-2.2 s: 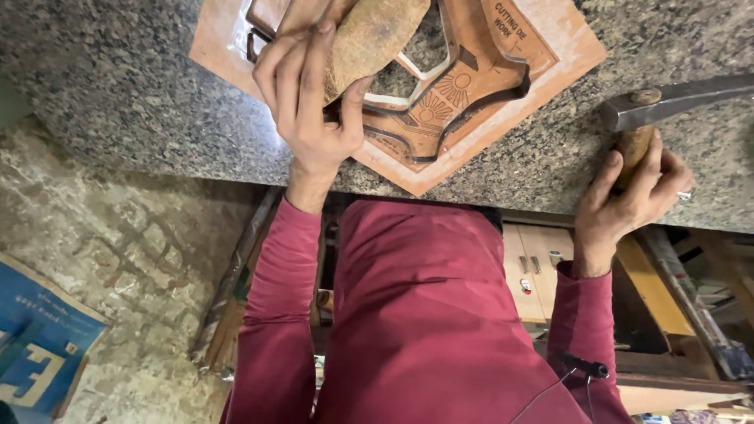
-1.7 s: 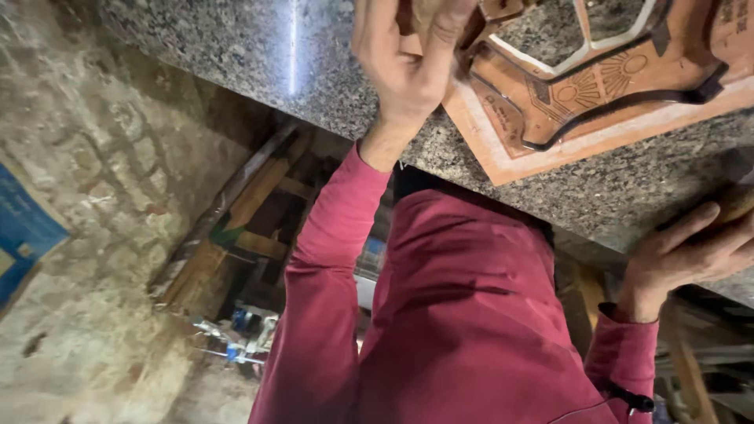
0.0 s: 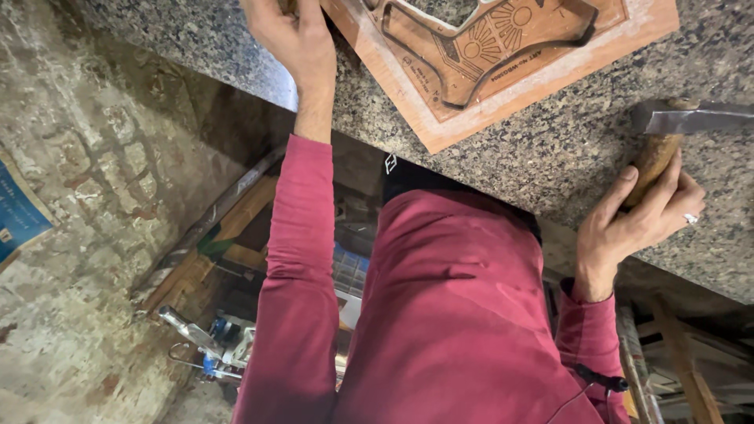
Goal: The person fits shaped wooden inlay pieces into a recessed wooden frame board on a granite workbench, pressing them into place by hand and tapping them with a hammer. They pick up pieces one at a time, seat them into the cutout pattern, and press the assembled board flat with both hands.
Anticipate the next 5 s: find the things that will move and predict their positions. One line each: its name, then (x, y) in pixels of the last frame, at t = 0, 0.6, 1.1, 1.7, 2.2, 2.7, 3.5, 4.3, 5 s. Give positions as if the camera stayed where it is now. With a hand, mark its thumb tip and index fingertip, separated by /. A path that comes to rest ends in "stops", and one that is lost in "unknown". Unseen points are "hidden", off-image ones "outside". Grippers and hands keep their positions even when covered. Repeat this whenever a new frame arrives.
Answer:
wooden-handled hammer: (660, 144) (657, 144) (650, 147) (651, 150) (663, 153) (673, 163) (677, 168) (681, 165) (679, 160)
oblong wooden block: (289, 6) outside outside outside (287, 4) (290, 4) (296, 8) (302, 11) (304, 10)
right hand: (633, 176)/(677, 156) (629, 174)/(673, 156) (622, 175)/(667, 158) (626, 176)/(669, 159) (634, 177)/(679, 161) (642, 181)/(692, 165) (647, 184)/(696, 168) (652, 179)/(701, 165) (651, 176)/(700, 161)

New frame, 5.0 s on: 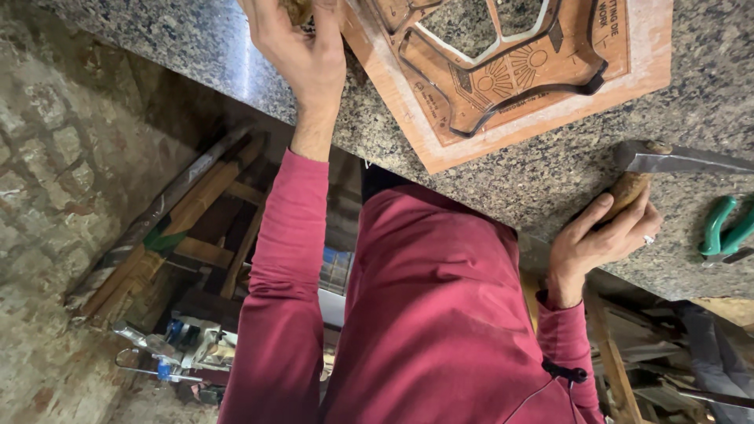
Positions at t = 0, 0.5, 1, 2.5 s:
wooden-handled hammer: (634, 184) (633, 182) (632, 180) (600, 156)
right hand: (611, 197)/(650, 185) (611, 195)/(649, 183) (607, 196)/(645, 185) (567, 181)/(614, 173)

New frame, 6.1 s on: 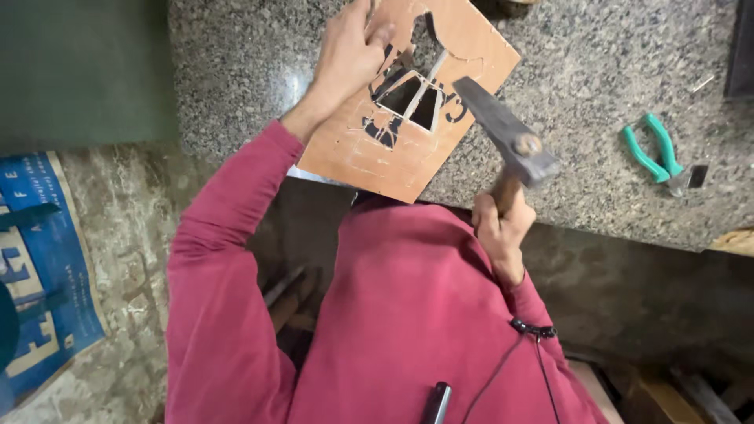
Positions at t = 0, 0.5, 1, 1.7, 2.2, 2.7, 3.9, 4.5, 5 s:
wooden cutting die board: (406, 94) (395, 93) (405, 89) (401, 121) (411, 107) (405, 115) (403, 141) (395, 106) (389, 94)
wooden-handled hammer: (516, 171) (503, 179) (553, 170) (593, 188) (558, 195) (554, 197) (570, 171) hidden hidden
left hand: (389, 24)/(379, 8) (379, 27)/(372, 27) (383, 50)/(379, 23) (425, 196)/(433, 184) (383, 31)/(372, 27) (366, 59)/(356, 58) (421, 215)/(427, 207) (407, 178)/(415, 155) (372, 156)/(374, 143)
right hand: (493, 193)/(495, 183) (462, 183)/(466, 178) (525, 189)/(534, 184) (563, 211)/(563, 216) (528, 219)/(525, 223) (510, 210)/(502, 220) (557, 194)/(575, 195) (524, 73)/(529, 59) (454, 1)/(457, 3)

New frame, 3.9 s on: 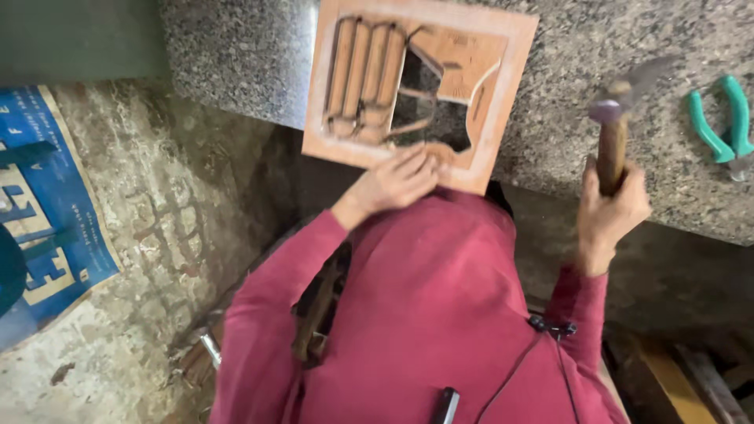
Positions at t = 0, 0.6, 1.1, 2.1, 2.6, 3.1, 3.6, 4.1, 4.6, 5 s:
wooden cutting die board: (418, 91) (415, 46) (408, 31) (407, 65) stops
wooden-handled hammer: (613, 139) hidden hidden (580, 99) (580, 99) (609, 99) outside outside outside outside
bent steel strip: hidden hidden outside (475, 117) (459, 157) (552, 124) (715, 100) outside outside outside
left hand: (431, 178)/(438, 170) (420, 135)/(431, 108) (380, 107)/(382, 91) (431, 151)/(429, 140) (426, 162)/(420, 159) (548, 130)/(548, 123) outside outside outside outside
right hand: (591, 164)/(613, 167) (576, 9)/outside outside (504, 111)/(509, 75) (517, 135)/(524, 123) (584, 135)/(623, 101) (732, 205)/outside outside outside outside

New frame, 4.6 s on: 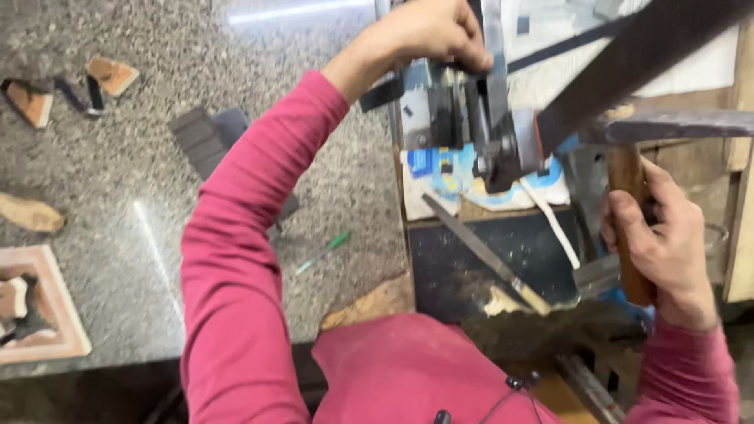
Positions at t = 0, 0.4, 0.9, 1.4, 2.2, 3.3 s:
wooden-handled hammer: (628, 177) (589, 100) (588, 73) (571, 88) (593, 232) (451, 289)
bent steel strip: (418, 78) (432, 84) (438, 83) (437, 80) (429, 91) (581, 381)
left hand: (487, 65)/(477, 64) (494, 78)/(485, 77) (494, 78)/(487, 76) (495, 78)/(486, 71) (460, 90)/(461, 74) (545, 371)/(576, 397)
right hand: (618, 193)/(620, 161) (609, 153)/(606, 91) (582, 107)/(591, 45) (579, 128)/(571, 56) (580, 243)/(577, 232) (594, 371)/(619, 361)

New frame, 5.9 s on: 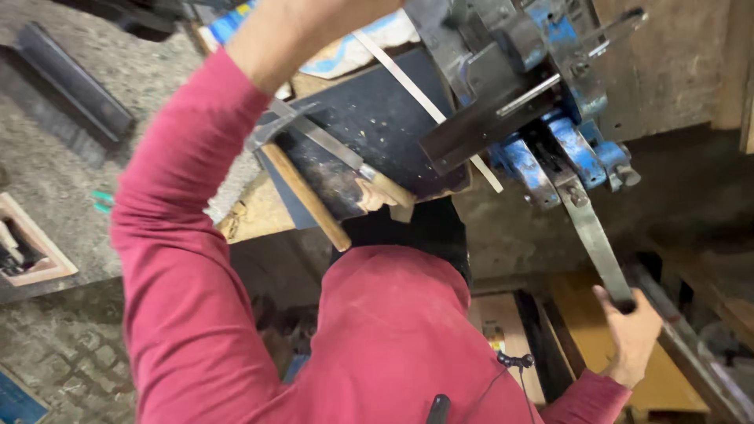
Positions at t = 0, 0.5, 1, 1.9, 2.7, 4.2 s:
wooden-handled hammer: (297, 186) (297, 186) (297, 186) (297, 186) (494, 245) (572, 297)
bent steel strip: hidden (375, 182) (272, 186) (279, 231) (325, 241) (521, 211)
steel machine lever handle: (596, 245) (595, 278) stops
right hand: (599, 290)/(618, 294) (529, 214)/(572, 187) (366, 221)/(387, 210) (304, 213)/(303, 216) (456, 260)/(470, 246) (550, 296)/(584, 293)

